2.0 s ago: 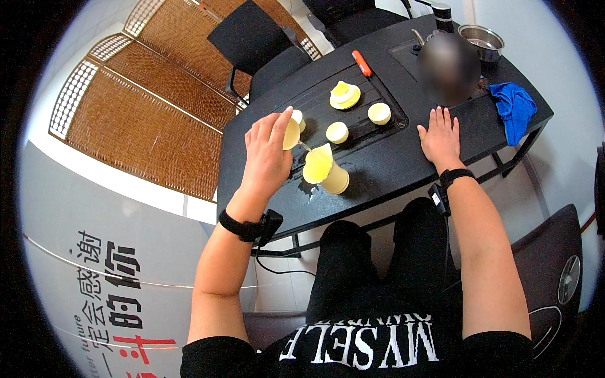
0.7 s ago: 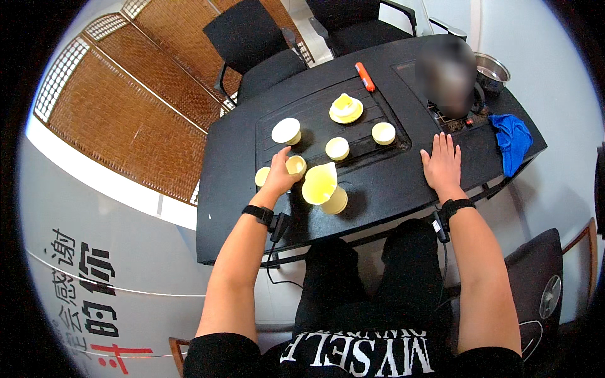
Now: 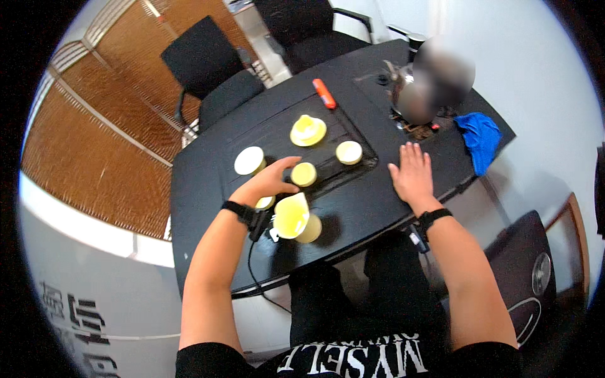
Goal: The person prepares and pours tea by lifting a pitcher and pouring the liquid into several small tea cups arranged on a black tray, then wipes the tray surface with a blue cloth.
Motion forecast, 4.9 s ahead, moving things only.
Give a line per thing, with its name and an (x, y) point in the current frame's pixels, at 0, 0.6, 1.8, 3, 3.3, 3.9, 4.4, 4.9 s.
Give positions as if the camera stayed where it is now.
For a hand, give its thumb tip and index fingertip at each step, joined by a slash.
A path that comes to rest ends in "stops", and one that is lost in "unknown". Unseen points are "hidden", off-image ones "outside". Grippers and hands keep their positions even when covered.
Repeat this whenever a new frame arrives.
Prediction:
small yellow tea cup: (303, 174) (299, 172) (260, 200) (269, 201) (268, 199) (271, 195) (271, 192) (276, 192)
left hand: (295, 193)/(299, 160) (298, 189)/(299, 163) (270, 213)/(256, 182) (276, 212)/(259, 187) (275, 210)/(258, 185) (276, 206)/(257, 183) (277, 199)/(256, 180) (282, 199)/(259, 186)

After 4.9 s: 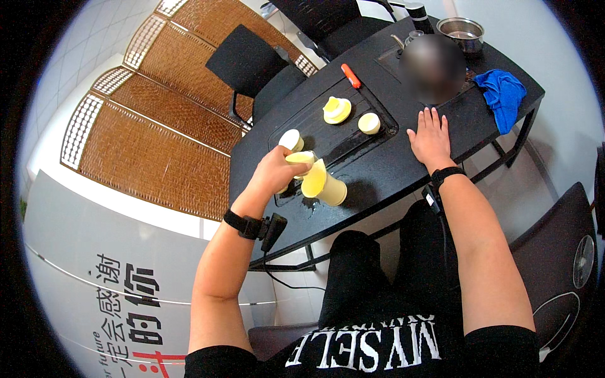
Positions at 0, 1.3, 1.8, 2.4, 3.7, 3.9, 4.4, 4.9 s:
small yellow tea cup: (300, 161) (299, 165) (298, 164) hidden (328, 148) stops
yellow pitcher: (322, 183) (322, 183) (322, 183) (322, 183) (322, 183) (322, 183) (322, 183) (306, 181)
blue cloth: (502, 95) (502, 95) (502, 95) (502, 95) (502, 95) (502, 95) (502, 95) (494, 106)
left hand: (307, 167)/(290, 158) (303, 173)/(287, 166) (303, 174)/(285, 160) (297, 167)/(302, 151) (319, 160)/(316, 126) (295, 159)/(285, 139) (335, 187)/(303, 156) (315, 185)/(281, 161)

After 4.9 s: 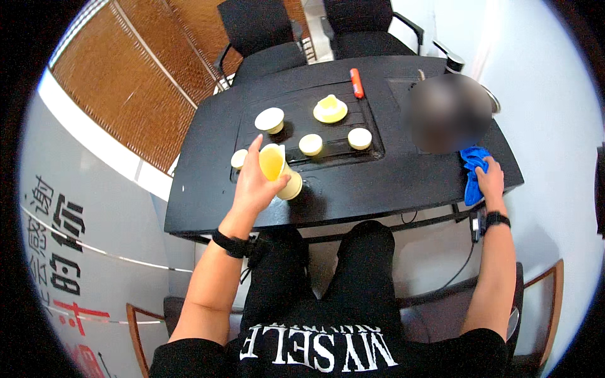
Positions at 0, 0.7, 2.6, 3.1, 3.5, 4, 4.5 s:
yellow pitcher: (279, 171) (191, 206) (252, 200) (289, 189) (288, 190) (290, 186) (290, 186)
blue cloth: (475, 172) (257, 199) (382, 181) (484, 168) (528, 146) (501, 163) (360, 207)
left hand: (284, 178)/(258, 139) (201, 207)/(175, 173) (253, 205)/(233, 165) (291, 198)/(275, 155) (290, 203)/(274, 157) (270, 197)/(239, 162) (301, 251)/(296, 220)
right hand: (479, 168)/(486, 158) (268, 200)/(277, 185) (382, 194)/(376, 172) (483, 170)/(485, 157) (538, 136)/(547, 139) (493, 169)/(505, 162) (365, 227)/(367, 209)

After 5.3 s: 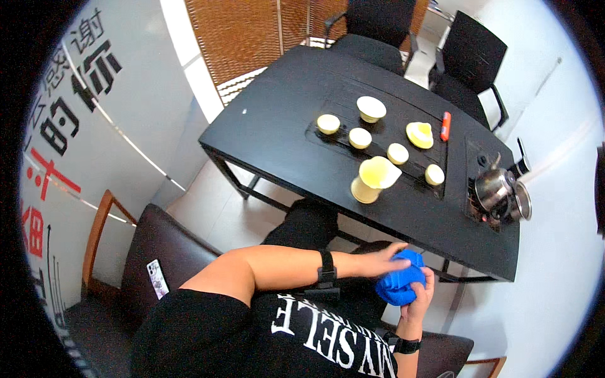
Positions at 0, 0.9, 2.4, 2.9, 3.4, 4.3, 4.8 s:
yellow pitcher: (374, 179) (374, 179) (386, 183) (395, 183) (395, 183) (398, 183) (445, 190)
blue cloth: (401, 278) (516, 258) (504, 250) stops
left hand: (406, 266)/(404, 248) (286, 154)/(289, 154) (297, 137)/(281, 122) (302, 138)/(285, 123) (302, 139)/(286, 123) unknown
right hand: (414, 283)/(421, 270) (521, 262)/(524, 261) (379, 201)/(406, 183) (384, 203)/(418, 188) (381, 194)/(419, 188) (385, 192)/(421, 190) (435, 198)/(463, 195)

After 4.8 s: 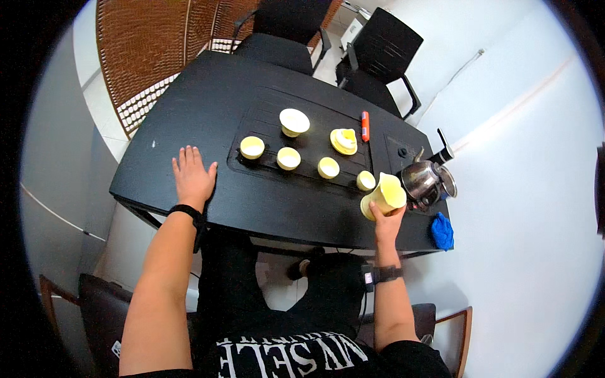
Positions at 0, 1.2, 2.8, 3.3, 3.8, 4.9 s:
yellow pitcher: (384, 197) (397, 192) (408, 184) (409, 184) (400, 187) (369, 167)
right hand: (370, 202)/(394, 192) (388, 202)/(408, 182) (402, 196)/(419, 172) (403, 195)/(420, 172) (392, 196)/(410, 176) (364, 179)/(379, 151)

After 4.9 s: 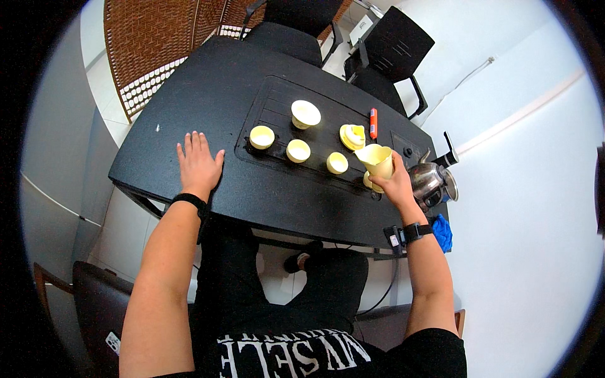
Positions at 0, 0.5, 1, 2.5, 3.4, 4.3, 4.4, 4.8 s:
yellow pitcher: (377, 165) (382, 165) (387, 164) (340, 153) (344, 148) (348, 144) (348, 144) (343, 146)
right hand: (371, 177)/(388, 151) (376, 178)/(391, 150) (383, 179)/(397, 149) (334, 168)/(351, 136) (343, 164)/(353, 130) (349, 162)/(357, 128) (349, 163)/(356, 128) (342, 163)/(353, 130)

